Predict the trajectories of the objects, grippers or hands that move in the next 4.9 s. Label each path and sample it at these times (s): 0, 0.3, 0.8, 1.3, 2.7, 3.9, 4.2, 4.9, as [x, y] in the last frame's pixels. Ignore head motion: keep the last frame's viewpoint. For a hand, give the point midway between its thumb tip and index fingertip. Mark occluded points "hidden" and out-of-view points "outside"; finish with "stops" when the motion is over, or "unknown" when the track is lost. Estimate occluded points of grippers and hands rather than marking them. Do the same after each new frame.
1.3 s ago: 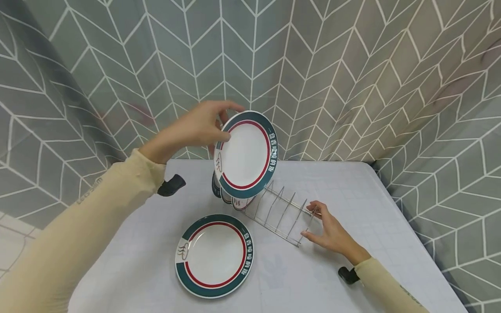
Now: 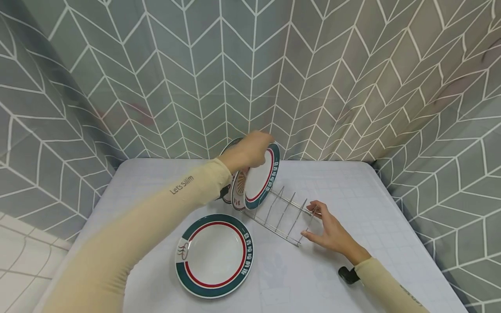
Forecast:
white plate with wide teal rim and red ring: [261, 176] [262, 181] [260, 183] [261, 185] stops
white plate with wide teal rim and red ring: [214, 256] [214, 256] [214, 256] [214, 256] [214, 256] [214, 256] [214, 256] [207, 248]
left hand: [265, 148] [266, 155] [264, 157] [264, 158] [238, 175] [196, 231] [194, 234] [188, 223]

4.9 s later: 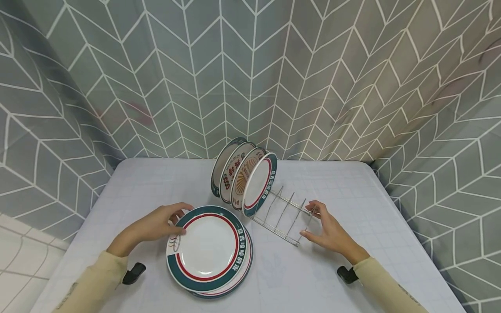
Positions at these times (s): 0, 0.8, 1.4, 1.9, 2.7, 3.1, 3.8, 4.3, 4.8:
white plate with wide teal rim and red ring: [206, 248] [200, 240] [201, 183] [257, 135] [271, 163] [272, 170] [273, 182] [273, 185] [270, 191]
left hand: [188, 223] [181, 216] [175, 154] [243, 98] [272, 129] [277, 140] [276, 156] [277, 158] [275, 165]

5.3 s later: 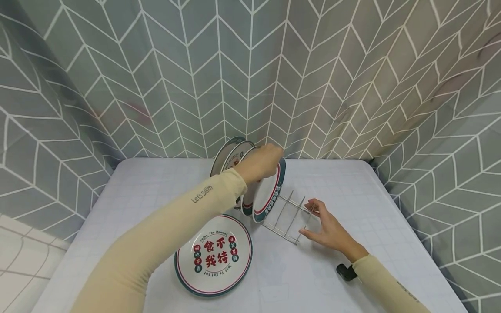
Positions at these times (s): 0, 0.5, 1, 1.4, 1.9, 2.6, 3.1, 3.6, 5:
white plate with red Chinese characters: [214, 255] [214, 255] [214, 255] [214, 255] [212, 255] [213, 254] [205, 251] [196, 238] [269, 164]
left hand: [274, 163] [277, 167] [241, 189] [189, 218] [189, 237] [189, 236] [185, 227] [174, 211] [258, 134]

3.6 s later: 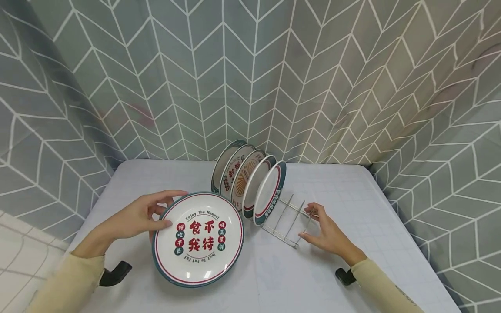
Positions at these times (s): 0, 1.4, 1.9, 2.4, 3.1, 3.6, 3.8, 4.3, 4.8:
white plate with red Chinese characters: [198, 239] [272, 166] [282, 176] [286, 177] [285, 181] [287, 187] [287, 187] [285, 191] [282, 197]
left hand: [177, 212] [261, 137] [279, 148] [285, 149] [285, 158] [291, 170] [290, 170] [289, 171] [287, 176]

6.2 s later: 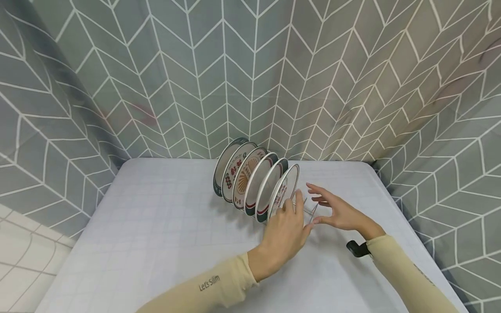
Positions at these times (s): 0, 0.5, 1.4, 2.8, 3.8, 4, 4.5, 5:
white plate with red Chinese characters: [283, 194] [283, 194] [283, 197] [283, 204] [278, 210] [277, 211] [277, 211] [272, 215]
metal wire dish rack: [308, 213] [308, 213] [293, 215] [306, 228] [301, 239] [300, 241] [295, 242] [293, 252]
left hand: [307, 208] [301, 219] [302, 220] [296, 235] [285, 236] [286, 234] [282, 241] [272, 246]
right hand: [310, 205] [307, 209] [307, 210] [306, 224] [298, 228] [296, 228] [295, 231] [287, 241]

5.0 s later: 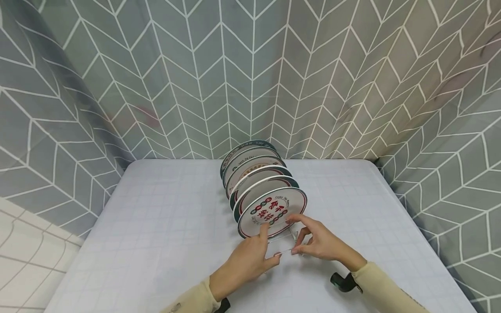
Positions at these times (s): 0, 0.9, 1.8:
white plate with red Chinese characters: [272, 213] [260, 220] [259, 219]
metal wire dish rack: [280, 241] [263, 250] [263, 250]
left hand: [273, 243] [255, 250] [256, 252]
right hand: [288, 238] [271, 250] [270, 250]

